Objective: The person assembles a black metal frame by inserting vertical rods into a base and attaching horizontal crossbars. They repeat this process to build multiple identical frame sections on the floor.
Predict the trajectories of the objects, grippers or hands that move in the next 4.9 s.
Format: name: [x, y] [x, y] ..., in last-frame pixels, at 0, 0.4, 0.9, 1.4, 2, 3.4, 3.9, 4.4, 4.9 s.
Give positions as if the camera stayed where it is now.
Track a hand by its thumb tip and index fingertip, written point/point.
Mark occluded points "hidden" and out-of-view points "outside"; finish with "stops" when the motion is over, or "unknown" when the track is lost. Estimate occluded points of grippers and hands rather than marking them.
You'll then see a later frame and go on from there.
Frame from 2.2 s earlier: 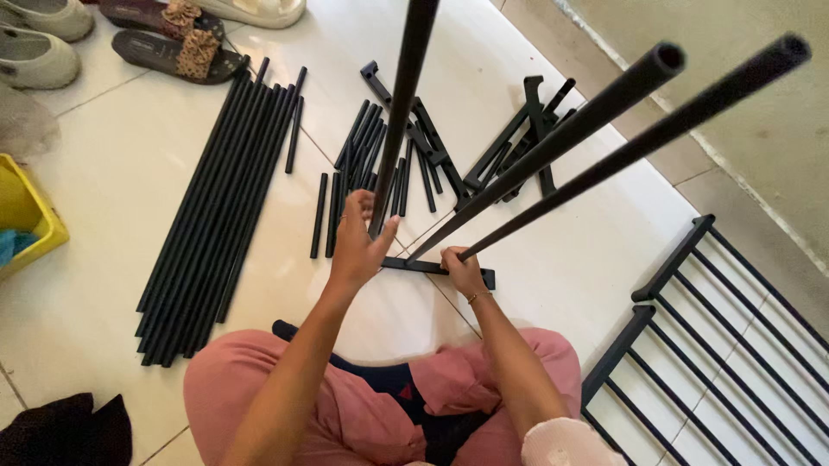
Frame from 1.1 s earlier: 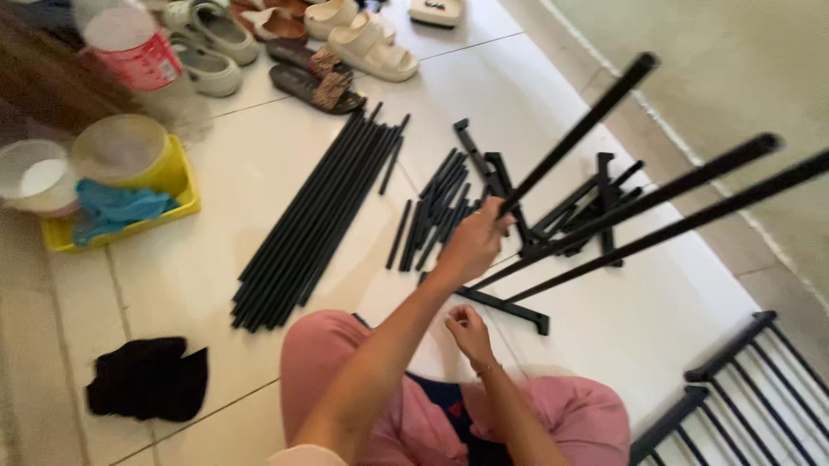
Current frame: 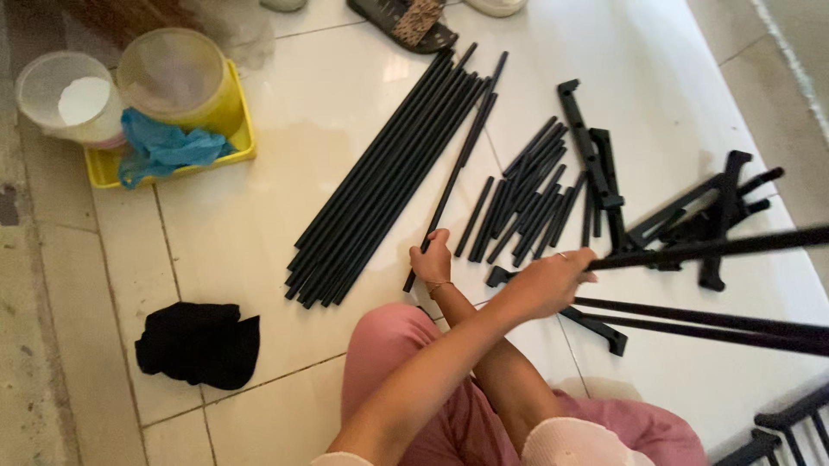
long black rod: [674, 255] [717, 193] [628, 175] [574, 164] [575, 162] [591, 144] [597, 148] [600, 177] [597, 206]
long black rod: [455, 175] [495, 205] [589, 451] [660, 443] outside outside outside stops
left hand: [575, 278]/[588, 261] [570, 267]/[577, 257] [559, 265]/[557, 254] [552, 257]/[550, 253] [553, 254]/[549, 252] [552, 258]/[546, 257] [551, 258]/[548, 258] [554, 264]/[548, 260] [579, 282]/[570, 267]
right hand: [416, 248]/[431, 237] [468, 302]/[476, 284] outside outside [643, 342]/[632, 343] [608, 336]/[651, 316] outside outside outside

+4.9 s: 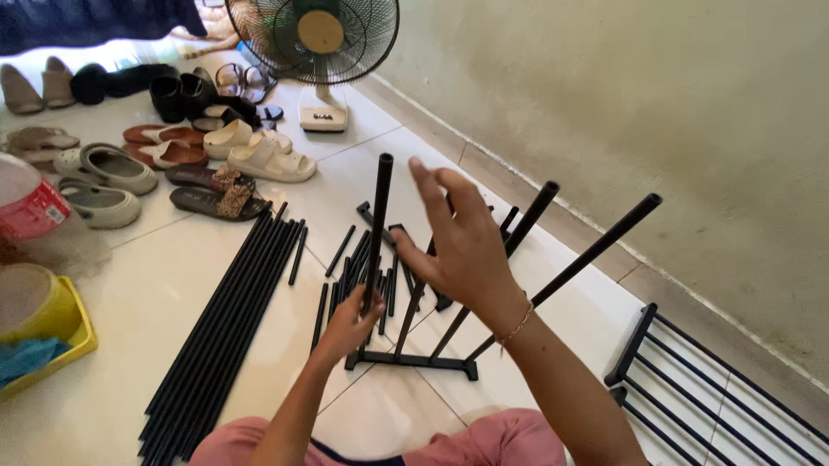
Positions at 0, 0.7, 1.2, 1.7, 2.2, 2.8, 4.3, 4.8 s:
long black rod: [374, 252] [372, 239] [368, 223] stops
long black rod: [563, 277] [563, 277] [563, 277] [571, 258] [574, 257] [562, 252] stops
black plastic crossbar with sockets: [501, 243] [501, 243] [501, 243] [501, 243] [501, 243] [501, 243] [525, 260] [576, 349]
left hand: [384, 305]/[378, 299] [444, 222]/[391, 150] [426, 219]/[340, 151] [329, 243]/[280, 210] [310, 291]/[302, 275] [407, 397]/[409, 371] [421, 392]/[424, 364] [438, 390]/[439, 374]
right hand: [394, 235]/[415, 160] [406, 233]/[446, 165] [487, 304]/[549, 252] [500, 297]/[553, 261] [504, 301]/[549, 269] [521, 339]/[537, 325] [511, 322]/[511, 315] [580, 453]/[563, 418]

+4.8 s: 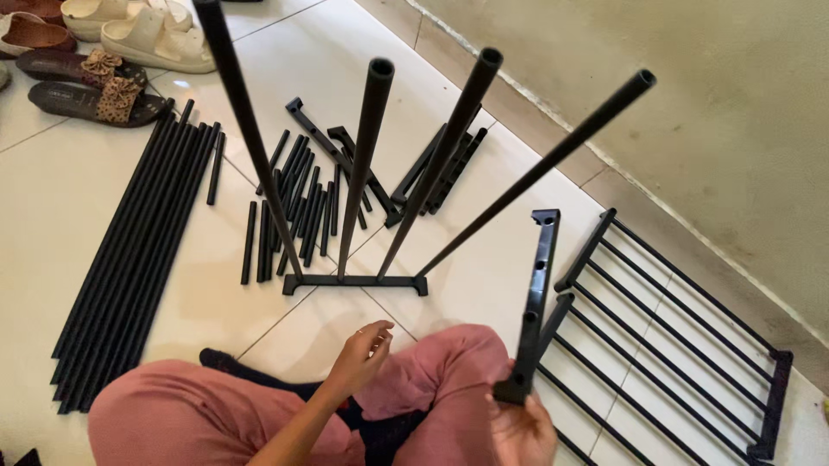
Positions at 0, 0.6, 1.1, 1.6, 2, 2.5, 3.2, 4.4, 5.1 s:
long black rod: [253, 142] [253, 142] [253, 142] [253, 142] [253, 142] [285, 198] [273, 214] [245, 222] [245, 222]
long black rod: [361, 168] [361, 168] [361, 168] [361, 168] [361, 168] [361, 168] [361, 168] [361, 168] [330, 207]
black plastic crossbar with sockets: [535, 304] [560, 422] outside [397, 381] [533, 86] [530, 18] [494, 44] [421, 52] [388, 37]
left hand: [388, 341]/[390, 323] [467, 384]/[468, 341] [485, 437]/[503, 419] [362, 352]/[366, 302] [290, 174]/[192, 88] [296, 55]/outside [278, 51]/outside [326, 76]/[284, 1] [301, 63]/[248, 6]
right hand: [532, 399]/[518, 363] outside/[567, 453] outside/[521, 453] [393, 397]/[359, 348] [430, 109]/outside [425, 43]/outside [395, 63]/outside [424, 105]/[352, 7] [357, 99]/[378, 52]

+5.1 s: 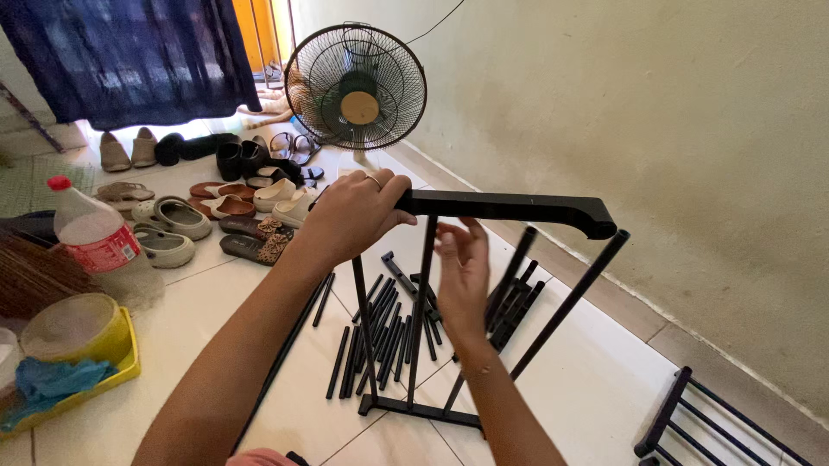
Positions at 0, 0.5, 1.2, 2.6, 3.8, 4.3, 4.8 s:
long black rod: [494, 308] [494, 308] [494, 308] [497, 324] [481, 333] [479, 321] [478, 320]
black plastic crossbar with sockets: [464, 205] [465, 206] [464, 203] [459, 216] [475, 226] [466, 214] [467, 215]
left hand: [417, 219]/[395, 194] [414, 217]/[393, 193] [412, 218]/[394, 192] [443, 234]/[413, 210] [451, 238]/[434, 215] [443, 229]/[428, 205] [444, 230]/[427, 208]
right hand: [445, 238]/[458, 213] [410, 231]/[419, 210] [418, 228]/[425, 196] [535, 261]/[556, 234] [498, 251]/[515, 237] [491, 232]/[507, 222] [489, 233]/[502, 219]

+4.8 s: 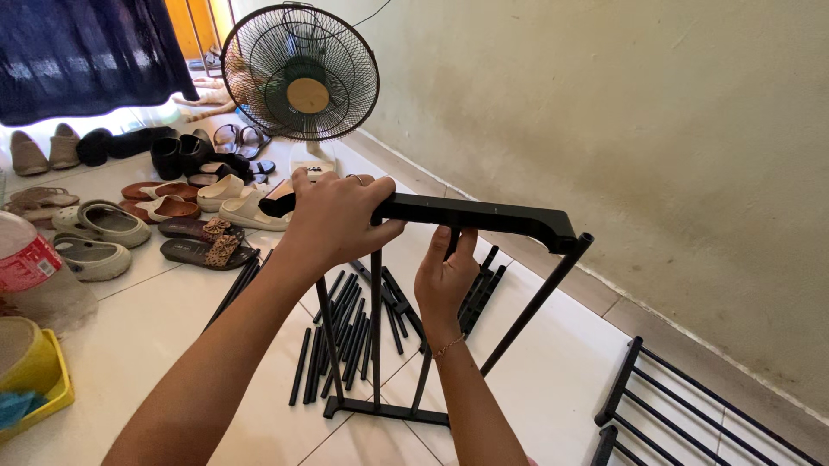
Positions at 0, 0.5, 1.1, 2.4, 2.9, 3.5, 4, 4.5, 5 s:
long black rod: [435, 317] [434, 319] [434, 317] [431, 308] [427, 284] [430, 274] [434, 303] [443, 314] [443, 319]
black plastic crossbar with sockets: [421, 208] [421, 211] [423, 213] [416, 189] [412, 165] [410, 161] [411, 191] [423, 214] [413, 217]
left hand: [398, 226]/[379, 203] [397, 227]/[379, 204] [398, 231]/[379, 208] [391, 208]/[373, 192] [381, 183]/[373, 172] [382, 173]/[376, 163] [386, 201]/[372, 193] [407, 224]/[448, 190] [449, 232]/[447, 195]
right hand: [444, 226]/[457, 210] [443, 229]/[444, 214] [442, 228]/[439, 219] [437, 210]/[440, 209] [436, 184]/[436, 171] [437, 180]/[438, 167] [447, 203]/[449, 210] [457, 234]/[463, 231] [462, 226]/[455, 215]

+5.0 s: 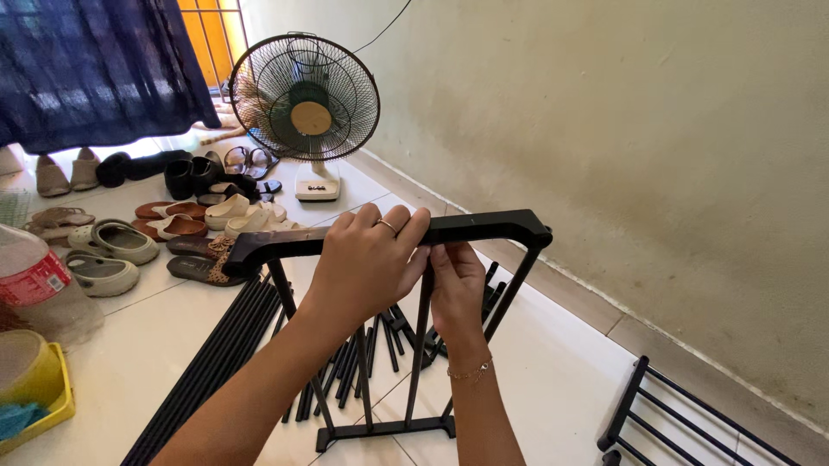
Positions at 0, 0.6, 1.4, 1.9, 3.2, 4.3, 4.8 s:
long black rod: [494, 326] [494, 326] [473, 338] stops
left hand: [421, 250]/[418, 213] [416, 255]/[419, 215] [435, 246]/[410, 220] [435, 245]/[416, 216] [447, 265]/[426, 226] [387, 226]/[376, 235] [379, 208]/[366, 225]
right hand: [441, 244]/[434, 233] [433, 247]/[429, 240] [502, 251]/[491, 243] [492, 255]/[482, 248] [496, 259]/[525, 236] [448, 256]/[455, 250] [443, 262]/[460, 246]

